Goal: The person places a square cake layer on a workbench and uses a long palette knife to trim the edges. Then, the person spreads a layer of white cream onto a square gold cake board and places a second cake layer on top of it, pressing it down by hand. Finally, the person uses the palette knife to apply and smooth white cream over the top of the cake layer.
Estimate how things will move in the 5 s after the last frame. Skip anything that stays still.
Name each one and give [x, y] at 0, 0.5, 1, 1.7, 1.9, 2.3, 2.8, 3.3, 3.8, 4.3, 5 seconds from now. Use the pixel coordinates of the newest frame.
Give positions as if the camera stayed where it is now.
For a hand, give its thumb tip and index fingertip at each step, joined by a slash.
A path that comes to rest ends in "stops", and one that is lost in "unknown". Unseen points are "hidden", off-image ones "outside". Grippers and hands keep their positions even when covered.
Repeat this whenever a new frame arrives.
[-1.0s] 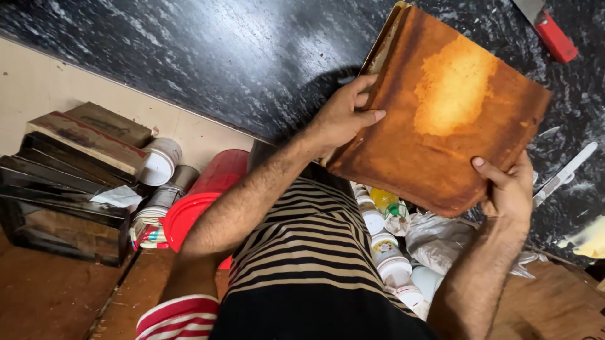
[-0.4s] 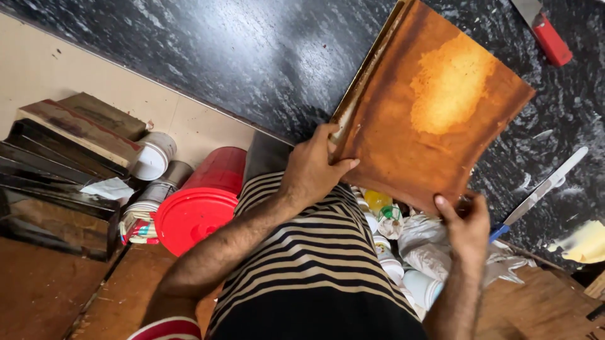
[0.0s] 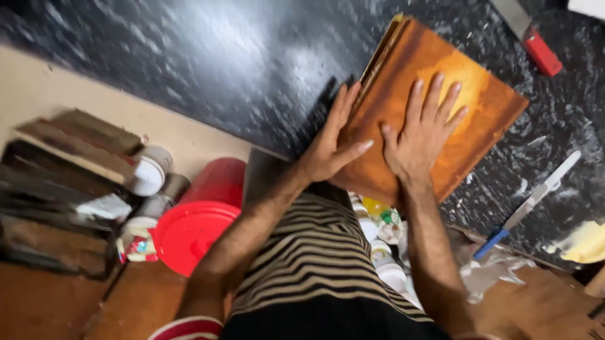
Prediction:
square golden-brown layered cake: [427, 113] [439, 114] [385, 123] [408, 153] [386, 156] [390, 165] [416, 148] [414, 140] [407, 141] [421, 152] [440, 130]
long red-handled knife: [520, 25] [520, 25] [520, 25] [520, 25] [520, 25] [520, 25] [520, 25] [520, 25] [520, 25] [500, 126] [494, 165]
left hand: [369, 147]/[348, 87] [406, 96]/[379, 41] [363, 196]/[306, 173] [373, 207]/[329, 184] [351, 196]/[315, 169] [330, 176]/[313, 140] [380, 164]/[333, 141] [407, 117]/[340, 106] [480, 141]/[486, 102] [488, 143]/[501, 111] [480, 156]/[497, 128]
right hand: [383, 119]/[424, 79] [395, 128]/[431, 82] [503, 90]/[488, 72] [419, 186]/[441, 144] [387, 176]/[408, 128] [329, 161]/[336, 115] [405, 128]/[426, 85] [489, 164]/[471, 162] [514, 164]/[509, 155] [518, 180]/[535, 160] [468, 252]/[479, 236]

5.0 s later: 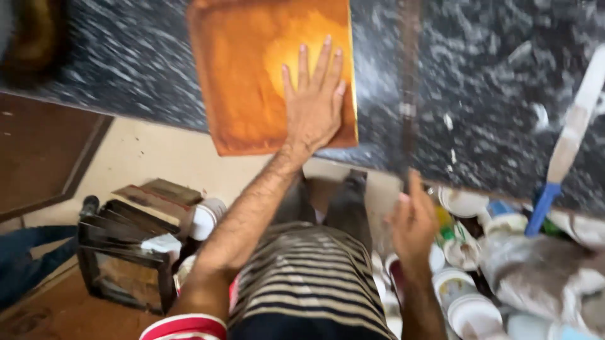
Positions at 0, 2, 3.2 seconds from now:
square golden-brown layered cake: [276, 71] [270, 84] [299, 53]
long red-handled knife: [408, 94] [347, 94] [410, 96]
left hand: [340, 82]/[336, 47] [339, 53]/[333, 36] [211, 106]/[253, 103]
right hand: [399, 197]/[408, 175] [350, 164]/[358, 157] [398, 184]/[404, 180]

